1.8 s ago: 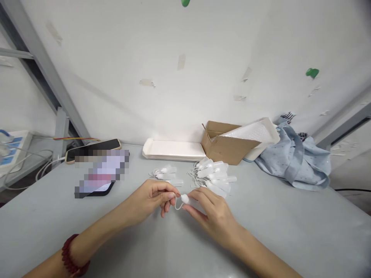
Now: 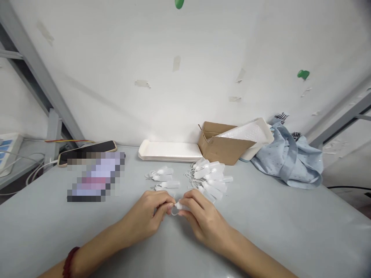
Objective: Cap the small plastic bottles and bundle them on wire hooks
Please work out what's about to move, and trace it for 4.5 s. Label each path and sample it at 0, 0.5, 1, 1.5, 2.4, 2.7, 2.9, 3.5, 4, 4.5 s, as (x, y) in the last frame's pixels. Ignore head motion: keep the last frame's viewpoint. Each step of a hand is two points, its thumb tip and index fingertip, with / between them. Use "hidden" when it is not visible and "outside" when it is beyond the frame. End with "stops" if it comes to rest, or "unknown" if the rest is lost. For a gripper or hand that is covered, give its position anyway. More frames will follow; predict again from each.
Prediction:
small translucent bottle with white tethered cap: (183, 207) (188, 200) (184, 204) (167, 189) stops
small translucent bottle with white tethered cap: hidden hidden hidden (206, 191) (191, 201) (190, 205) (191, 216) stops
left hand: (171, 202)/(173, 214) (170, 191)/(174, 199) (176, 199)/(170, 213) (152, 171)/(153, 177) (172, 193)/(176, 188) (172, 195)/(173, 200) (175, 195)/(173, 205) (176, 194)/(173, 209) (176, 196)/(172, 210) (179, 205)/(174, 218)
right hand: (183, 211)/(178, 207) (188, 203)/(183, 196) (183, 209)/(179, 201) (200, 192)/(204, 199) (187, 202)/(186, 204) (184, 205)/(186, 210) (185, 202)/(185, 213) (185, 200)/(187, 224) (184, 198)/(183, 219) (183, 198)/(185, 203)

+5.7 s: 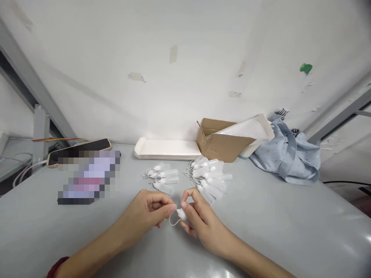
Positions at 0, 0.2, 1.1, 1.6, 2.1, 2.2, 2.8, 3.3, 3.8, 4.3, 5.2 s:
small translucent bottle with white tethered cap: (186, 218) (189, 212) (166, 174) (175, 190) stops
small translucent bottle with white tethered cap: hidden hidden (206, 187) (205, 193) (194, 194) (191, 199) (192, 197) (193, 196) (191, 199) (191, 201) (191, 202)
left hand: (178, 206)/(174, 218) (174, 194)/(172, 210) (152, 168)/(150, 175) (160, 185)/(162, 186) (168, 190)/(171, 187) (169, 186)/(170, 193) (168, 184)/(162, 203) (167, 183)/(158, 201) (171, 190)/(168, 206) (173, 196)/(174, 211) (173, 196)/(172, 213)
right hand: (183, 199)/(183, 207) (185, 196)/(185, 203) (198, 185)/(199, 190) (201, 197)/(206, 202) (189, 196)/(190, 195) (186, 199)/(187, 198) (187, 197)/(189, 195) (189, 199)/(189, 195) (187, 202)/(188, 198) (188, 204)/(187, 201) (189, 206)/(187, 203)

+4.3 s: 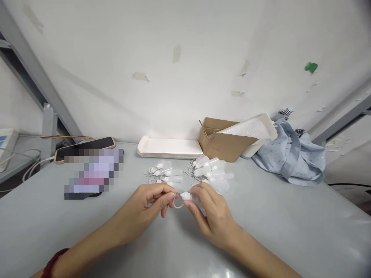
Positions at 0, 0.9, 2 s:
small translucent bottle with white tethered cap: (192, 198) (193, 199) (188, 205)
left hand: (175, 193)/(175, 207) (175, 193)/(174, 209) (175, 200)/(171, 216)
right hand: (189, 201)/(188, 198) (190, 202)/(188, 200) (186, 210)/(186, 211)

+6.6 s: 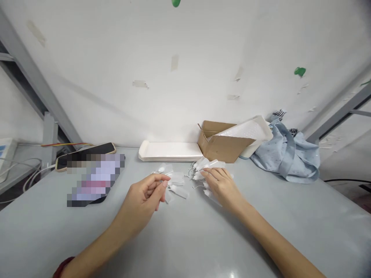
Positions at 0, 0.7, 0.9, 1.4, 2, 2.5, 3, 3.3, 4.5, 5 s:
small translucent bottle with white tethered cap: (206, 175) (206, 176) (207, 174) (196, 187) (194, 192) (193, 192) (192, 196) (191, 199) (191, 195) (191, 198)
left hand: (168, 181)/(169, 181) (170, 185)/(171, 186) (173, 186)/(173, 186) (177, 193)/(172, 210) (179, 191)/(179, 204) (178, 189)/(177, 204) (179, 191)/(174, 208) (179, 194)/(172, 212) (176, 193)/(173, 205) (177, 196)/(172, 210)
right hand: (211, 179)/(199, 175) (213, 179)/(199, 174) (212, 179)/(202, 170) (210, 191)/(196, 185) (210, 195)/(195, 190) (211, 197)/(195, 191) (207, 202)/(193, 197) (206, 205)/(192, 200) (196, 199)/(188, 195) (195, 203)/(187, 198)

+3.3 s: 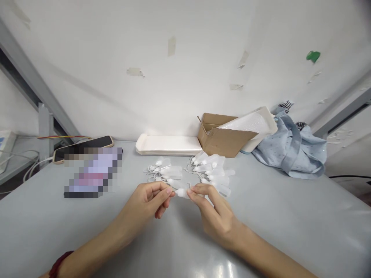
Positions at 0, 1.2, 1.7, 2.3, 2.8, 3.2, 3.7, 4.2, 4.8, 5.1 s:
small translucent bottle with white tethered cap: (187, 193) (187, 189) (187, 193) (189, 189) (188, 194) (173, 170) (170, 172) stops
small translucent bottle with white tethered cap: hidden hidden hidden hidden hidden hidden (207, 197) (199, 197) (197, 202) (199, 201)
left hand: (175, 188)/(167, 206) (172, 187)/(168, 199) (173, 190)/(167, 204) (165, 174)/(171, 188) (172, 190)/(169, 202) (161, 170)/(159, 180) (151, 164)/(148, 160) (172, 193)/(178, 186) (174, 196)/(177, 200) (173, 191)/(176, 205)
right hand: (202, 200)/(187, 194) (192, 193)/(184, 189) (191, 197)/(183, 193) (193, 195)/(184, 191) (192, 198)/(183, 197) (195, 187)/(193, 175) (196, 194)/(205, 195) (192, 197)/(197, 203) (193, 190)/(204, 212) (193, 187)/(203, 206)

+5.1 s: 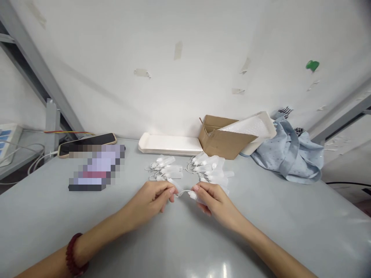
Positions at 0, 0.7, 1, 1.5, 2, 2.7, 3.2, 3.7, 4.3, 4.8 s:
small translucent bottle with white tethered cap: (198, 198) (197, 206) (196, 206) (196, 206) (195, 208) (193, 212) (196, 207) (196, 206) (185, 181) (174, 177)
left hand: (174, 188)/(176, 202) (179, 196)/(179, 207) (181, 198)/(181, 210) (181, 198)/(179, 210) (180, 201)/(181, 211) (178, 206)/(176, 222) (182, 203)/(182, 213) (180, 204)/(181, 215) (168, 181)/(167, 189) (163, 174)/(154, 188)
right hand: (193, 185)/(202, 204) (190, 191)/(198, 208) (190, 191)/(195, 210) (190, 191)/(195, 210) (189, 191)/(188, 209) (187, 191)/(186, 209) (190, 188)/(189, 204) (191, 188)/(189, 202) (202, 177)/(202, 188) (206, 184)/(206, 182)

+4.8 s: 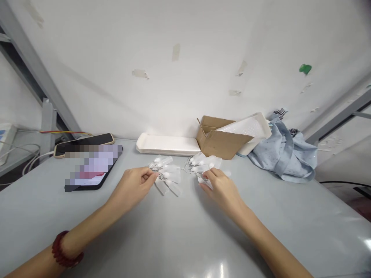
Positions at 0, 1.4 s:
small translucent bottle with white tethered cap: (207, 182) (191, 206)
left hand: (161, 174)/(152, 188) (172, 181)/(172, 193)
right hand: (204, 184)/(203, 181) (187, 198)/(184, 198)

